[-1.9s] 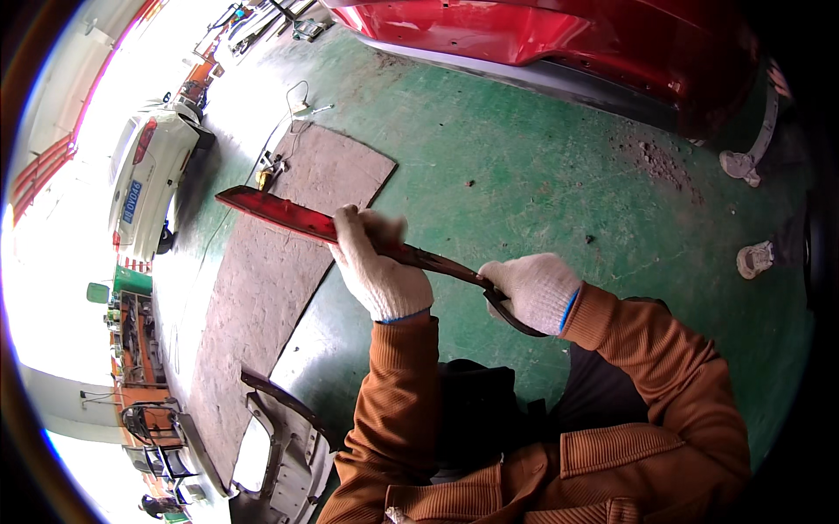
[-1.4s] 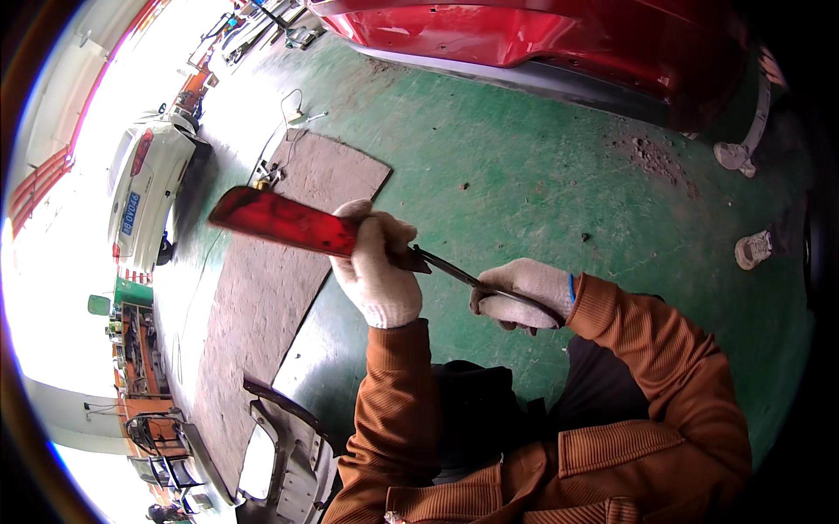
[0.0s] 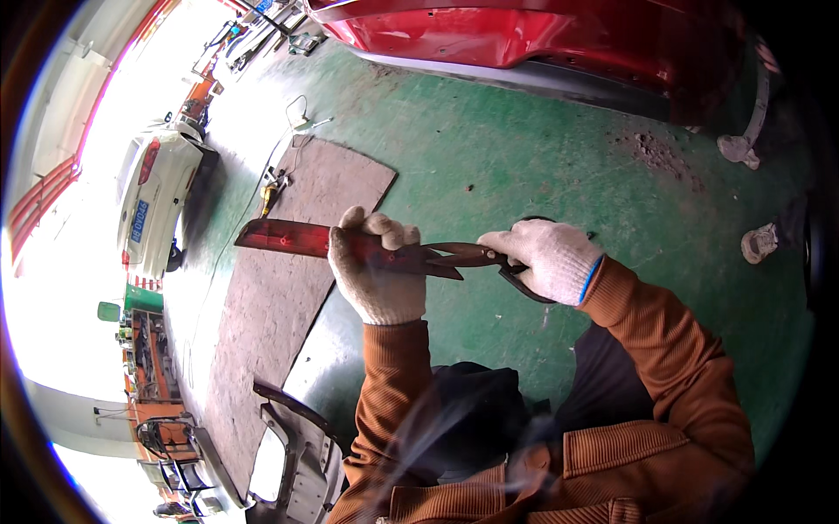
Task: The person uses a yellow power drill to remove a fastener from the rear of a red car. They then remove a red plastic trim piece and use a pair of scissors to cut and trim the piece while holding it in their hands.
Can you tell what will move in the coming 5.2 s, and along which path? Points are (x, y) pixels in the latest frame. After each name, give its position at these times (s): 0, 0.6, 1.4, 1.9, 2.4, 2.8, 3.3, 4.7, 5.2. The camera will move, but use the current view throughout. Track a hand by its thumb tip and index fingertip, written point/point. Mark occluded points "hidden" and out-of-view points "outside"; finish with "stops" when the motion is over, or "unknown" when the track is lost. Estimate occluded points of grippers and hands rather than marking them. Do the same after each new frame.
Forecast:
red plastic reflector trim piece: (349, 248) (345, 254) (344, 259) (350, 257) (353, 235) (349, 232) (352, 235) (462, 241) (451, 257)
large metal scissors: (498, 257) (488, 260) (500, 255) (495, 278) (499, 250) (489, 262) (493, 243) (522, 198) (522, 204)
left hand: (337, 232)/(357, 213) (324, 242)/(353, 224) (317, 243)/(343, 225) (317, 245)/(344, 227) (330, 229)/(362, 200) (326, 226)/(364, 193) (358, 217)/(359, 195) (422, 196)/(487, 205) (424, 202)/(487, 218)
right hand: (510, 268)/(488, 242) (496, 267)/(482, 245) (511, 268)/(489, 238) (502, 289)/(490, 271) (515, 265)/(490, 233) (502, 274)/(482, 250) (498, 262)/(487, 238) (532, 212)/(516, 177) (533, 214)/(517, 190)

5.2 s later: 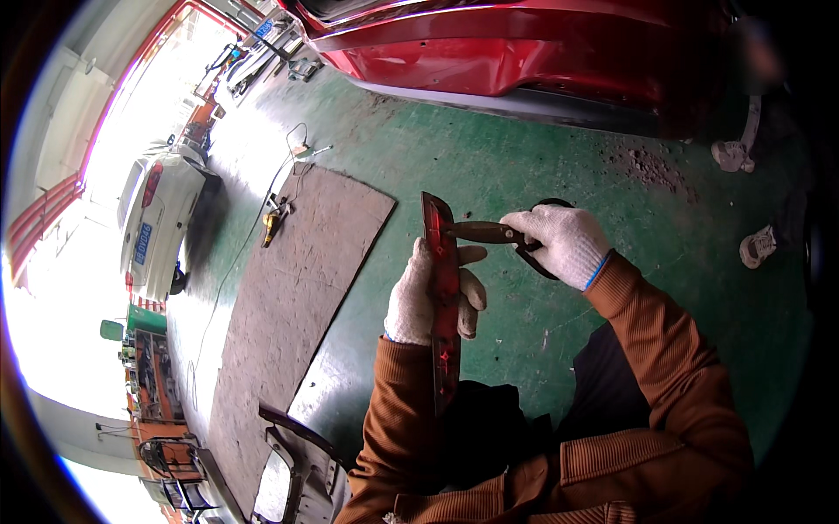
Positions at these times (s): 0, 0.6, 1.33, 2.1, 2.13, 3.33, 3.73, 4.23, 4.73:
red plastic reflector trim piece: (444, 291) (453, 287) (465, 284) (464, 300) (463, 300) (469, 285) (475, 285) (487, 285) (479, 289)
large metal scissors: (514, 236) (518, 231) (502, 243) (501, 247) (500, 247) (503, 242) (497, 246) (495, 256) (501, 259)
left hand: (417, 239)/(479, 252) (418, 242)/(485, 247) (443, 240)/(452, 229) (449, 237)/(458, 246) (450, 237)/(458, 246) (458, 235)/(460, 236) (454, 233)/(454, 236) (461, 231)/(458, 237) (467, 227)/(464, 235)
right hand: (524, 244)/(508, 222) (525, 246)/(506, 210) (511, 260)/(499, 222) (514, 261)/(496, 232) (513, 261)/(496, 234) (513, 253)/(499, 218) (508, 260)/(497, 226) (505, 265)/(501, 242) (494, 276)/(489, 269)

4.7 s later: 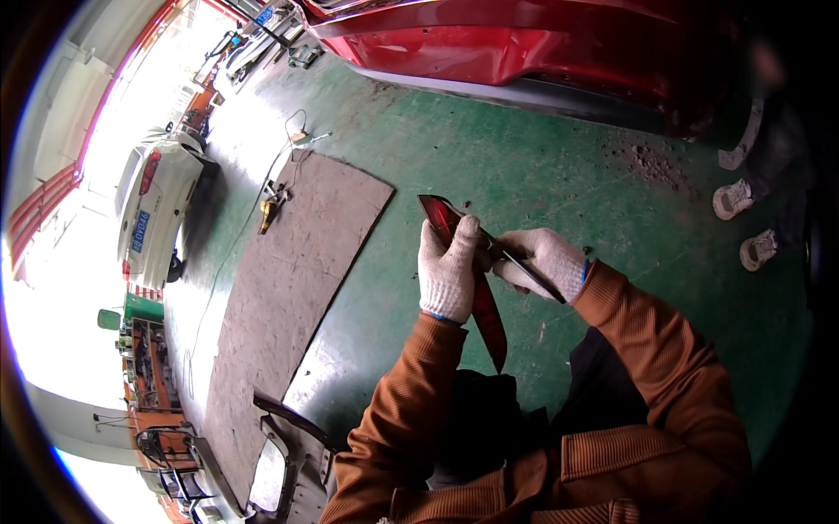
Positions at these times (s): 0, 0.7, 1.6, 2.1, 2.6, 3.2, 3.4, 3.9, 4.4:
red plastic reflector trim piece: (478, 280) (461, 283) (473, 278) (463, 280) (461, 281) (453, 283) (444, 276) (425, 263) (421, 279)
large metal scissors: (501, 250) (528, 227) (509, 232) (510, 242) (518, 238) (518, 230) (511, 256) (508, 259) (507, 271)
left hand: (467, 216)/(464, 224) (387, 225)/(448, 215) (422, 219)/(469, 220) (416, 219)/(458, 226) (426, 219)/(466, 236) (396, 224)/(447, 219) (379, 222)/(428, 209) (353, 230)/(395, 207) (346, 232)/(393, 210)
right hand: (493, 267)/(489, 260) (537, 247)/(521, 209) (519, 251)/(509, 206) (526, 259)/(511, 225) (537, 247)/(516, 217) (517, 252)/(504, 217) (512, 275)/(494, 240) (517, 271)/(496, 247) (522, 275)/(494, 257)

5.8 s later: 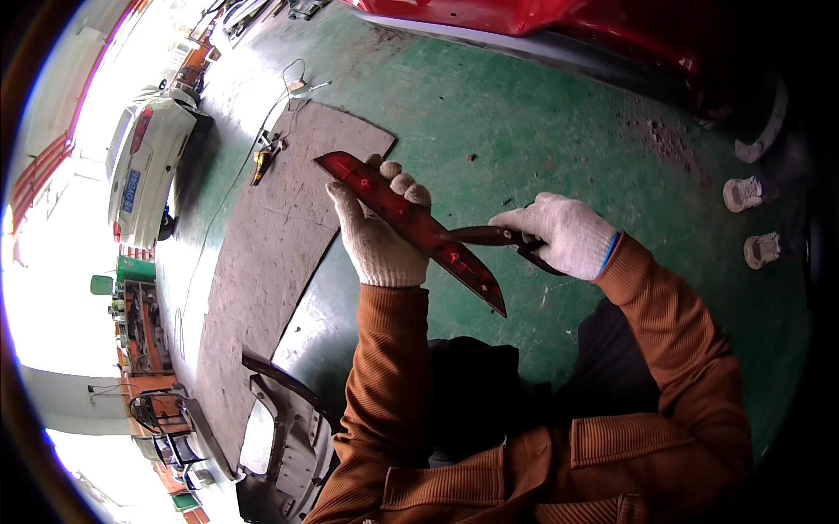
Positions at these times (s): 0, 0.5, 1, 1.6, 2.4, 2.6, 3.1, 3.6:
red plastic reflector trim piece: (416, 227) (423, 231) (421, 203) (405, 207) (440, 225) (415, 216) (406, 203) (381, 214)
large metal scissors: (513, 237) (511, 242) (504, 238) (515, 227) (503, 228) (519, 203) (501, 215) (517, 194)
left hand: (328, 186)/(376, 158) (357, 174)/(401, 159) (370, 175)/(406, 147) (350, 183)/(377, 153) (397, 178)/(434, 170) (360, 184)/(400, 167) (348, 185)/(377, 155) (326, 197)/(353, 167)
right hand: (526, 251)/(494, 223) (529, 243)/(504, 224) (504, 261)/(488, 240) (533, 243)/(506, 211) (514, 237)/(492, 211) (519, 229)/(512, 195) (482, 260)/(475, 215) (500, 228)/(488, 202)

